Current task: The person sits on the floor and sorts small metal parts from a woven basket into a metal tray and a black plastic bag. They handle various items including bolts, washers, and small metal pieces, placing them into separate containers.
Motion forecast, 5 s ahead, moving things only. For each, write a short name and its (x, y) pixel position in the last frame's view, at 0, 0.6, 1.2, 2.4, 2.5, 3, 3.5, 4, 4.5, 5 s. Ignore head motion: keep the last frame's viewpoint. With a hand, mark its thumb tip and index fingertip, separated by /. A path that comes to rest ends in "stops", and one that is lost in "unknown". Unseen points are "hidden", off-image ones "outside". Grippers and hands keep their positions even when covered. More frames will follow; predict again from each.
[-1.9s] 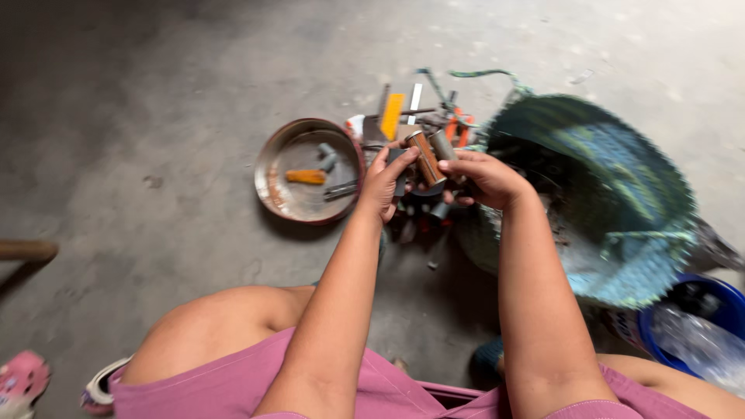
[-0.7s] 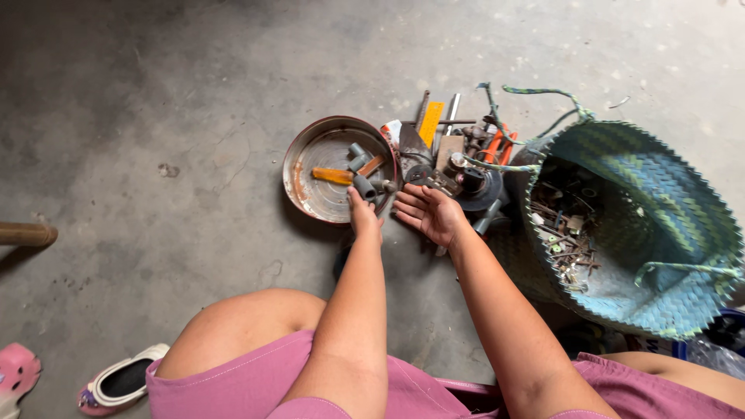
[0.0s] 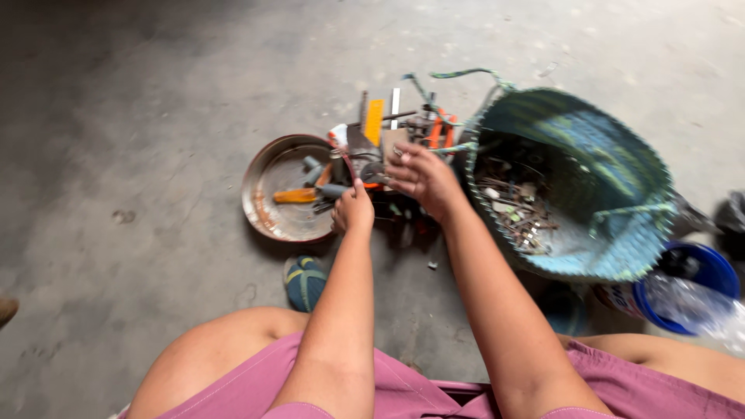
blue-green woven basket: (568, 186) (568, 186) (568, 186) (553, 201) (555, 200) (557, 196) (558, 199) (555, 205) (550, 216) (549, 216)
left hand: (357, 183)/(357, 194) (525, 196)/(533, 179) (469, 242)/(465, 231) (463, 250)/(457, 240) (462, 250)/(454, 244) (471, 228)/(467, 221) (466, 191)/(461, 177) (465, 195)/(458, 181) (459, 191)/(448, 197) (459, 190)/(448, 200)
right hand: (408, 159)/(399, 146) (524, 226)/(524, 223) (486, 243)/(496, 211) (470, 245)/(471, 236) (471, 245)/(470, 240) (468, 219)/(479, 204) (469, 194)/(468, 161) (470, 200)/(479, 167) (465, 198)/(458, 178) (466, 211)/(459, 180)

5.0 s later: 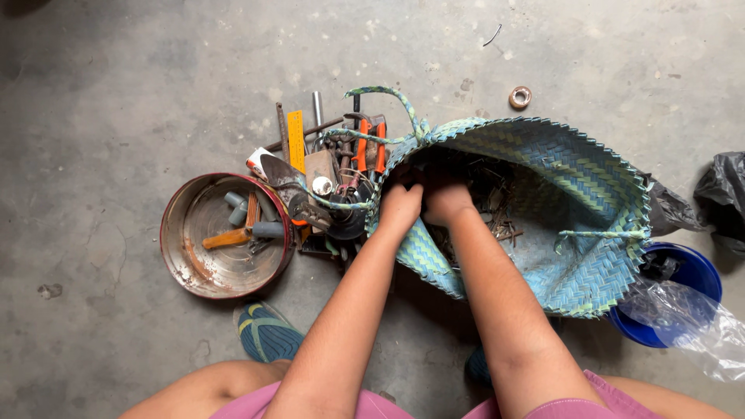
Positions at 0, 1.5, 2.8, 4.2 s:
shiny metal cylinder: hidden (540, 361) (383, 394) hidden
thick rusty washer: hidden (539, 222) (438, 247) (269, 225)
short dark rod with small scraps: hidden hidden (476, 199) (315, 178)
left hand: (417, 185)/(409, 195) (491, 209)/(458, 176) (433, 205)/(413, 175) (259, 224)/(269, 225)
right hand: (428, 208)/(416, 174) (512, 195)/(484, 164) (453, 221)/(422, 211) (318, 199)/(306, 189)

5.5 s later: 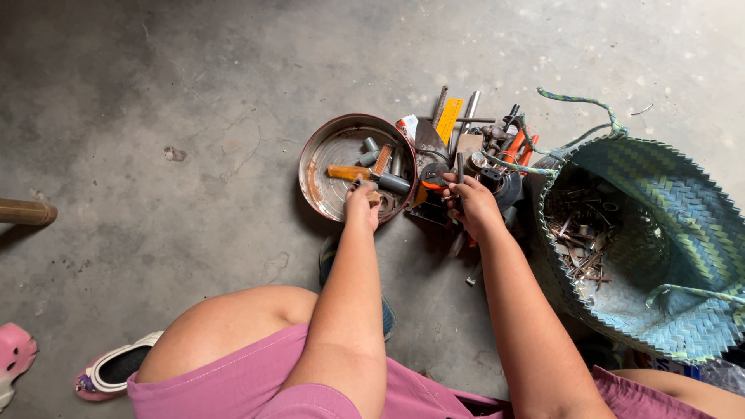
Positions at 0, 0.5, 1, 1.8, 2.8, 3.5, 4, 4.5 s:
shiny metal cylinder: (357, 182) (338, 193) stops
thick rusty washer: (374, 198) (411, 172) (448, 173) (380, 205) stops
short dark rod with small scraps: (460, 170) (467, 169) (485, 167) (604, 186) (716, 296) outside hidden hidden
left hand: (370, 185)/(359, 175) (408, 182)/(402, 157) (451, 183)/(458, 157) (564, 193)/(585, 151) (634, 277)/(650, 259) (588, 228)/(591, 212) (570, 217)/(570, 203) (525, 232)/(528, 225)
right hand: (453, 186)/(444, 177) (458, 184)/(450, 178) (473, 173)/(463, 179) (603, 180)/(589, 172) (706, 304)/(718, 293) outside outside (579, 238)/(579, 225)

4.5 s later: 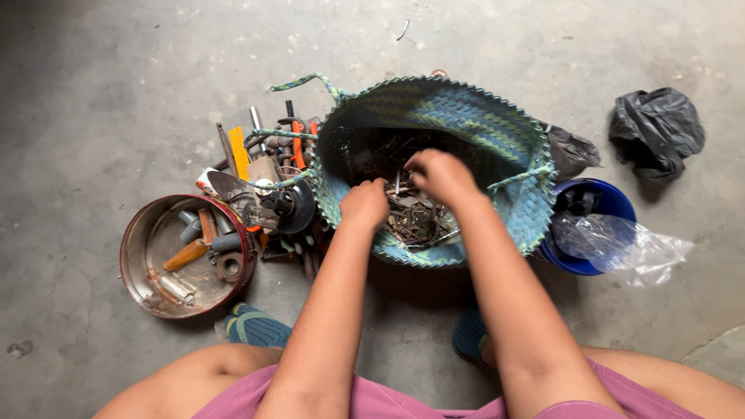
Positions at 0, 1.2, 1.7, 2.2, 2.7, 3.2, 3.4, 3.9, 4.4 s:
green squeeze tube: hidden hidden hidden (418, 219) (410, 174) (282, 126) (235, 136) (212, 157) (231, 157)
short gray pipe piece: hidden hidden (394, 213) (426, 192) (427, 126) (354, 150) (309, 155) (279, 217) (196, 272)
left hand: (378, 197)/(381, 186) (367, 226)/(366, 223) (377, 226)/(365, 216) (372, 213)/(371, 213) (395, 189)/(402, 183) (270, 129)/(291, 121) (196, 140)/(247, 134) (189, 160)/(224, 150) (219, 160)/(239, 142)
right hand: (414, 178)/(407, 166) (384, 231)/(377, 231) (403, 232)/(398, 193) (412, 208)/(428, 184) (427, 134)/(427, 126) (358, 166)/(350, 138) (322, 162)/(309, 156) (268, 229)/(267, 216) (267, 178)/(259, 176)

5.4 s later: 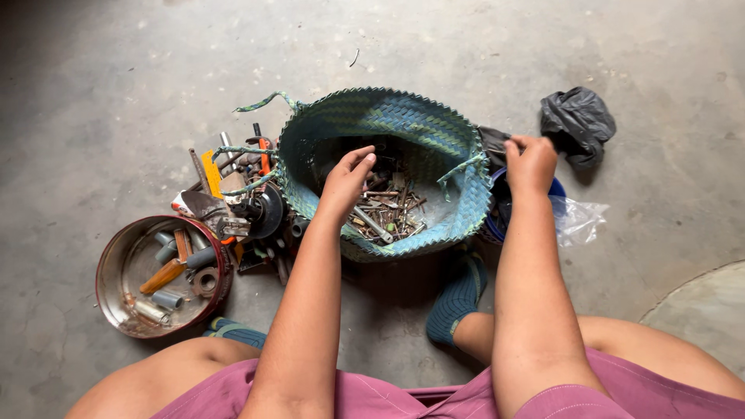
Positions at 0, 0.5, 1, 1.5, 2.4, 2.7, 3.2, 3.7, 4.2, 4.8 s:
flat brown strip with nails: hidden hidden hidden hidden hidden hidden hidden (392, 138) (402, 138) (408, 142)
long silver metal tube: (372, 225) (372, 225) hidden hidden hidden hidden hidden (381, 172) (387, 164) (392, 152)
blue-green woven basket: (383, 173) (383, 173) (394, 168) (397, 171) (396, 168) (399, 170) (402, 176) (399, 168) stops
small black plastic bag: (495, 145) (511, 136) stops
left hand: (371, 158)/(372, 150) (351, 215)/(350, 205) (357, 242)/(358, 234) (354, 251)/(356, 239) (350, 249)/(355, 244) (353, 247)/(356, 242) (369, 238)/(356, 239) (360, 179)/(367, 179) (364, 179)/(372, 180) (366, 172)/(363, 159)
right hand: (509, 140)/(516, 135) (385, 175)/(383, 168) (382, 219)/(385, 210) (351, 220)/(345, 190) (360, 212)/(356, 187) (359, 215)/(356, 190) (374, 211)/(382, 195) (381, 163)/(377, 159) stops

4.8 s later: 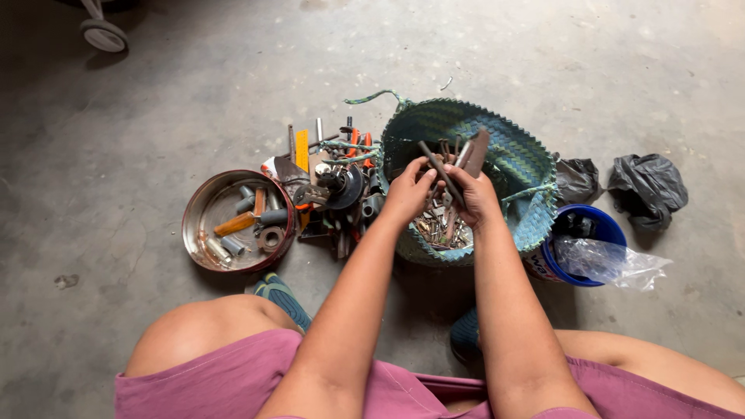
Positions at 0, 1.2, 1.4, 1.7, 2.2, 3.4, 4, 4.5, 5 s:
flat brown strip with nails: (476, 155) (362, 168) (350, 175) (339, 183) (321, 174) (260, 208) (279, 168) (319, 141) (357, 136)
long silver metal tube: (461, 158) hidden hidden hidden (336, 161) hidden hidden (241, 252) (241, 252)
left hand: (433, 171)/(431, 162) (360, 152)/(374, 142) (349, 159)/(368, 138) (339, 169)/(361, 151) (329, 171)/(341, 161) (227, 197)/(264, 183) (262, 223)/(238, 233) (351, 256)/(345, 257) (374, 271)/(370, 266)
right hand: (450, 167)/(446, 163) (375, 173)/(362, 154) (374, 173)/(363, 159) (353, 165)/(353, 155) (353, 156)/(343, 159) (261, 226)/(277, 206) (289, 173)/(298, 178) (331, 147)/(338, 152) (369, 143)/(377, 152)

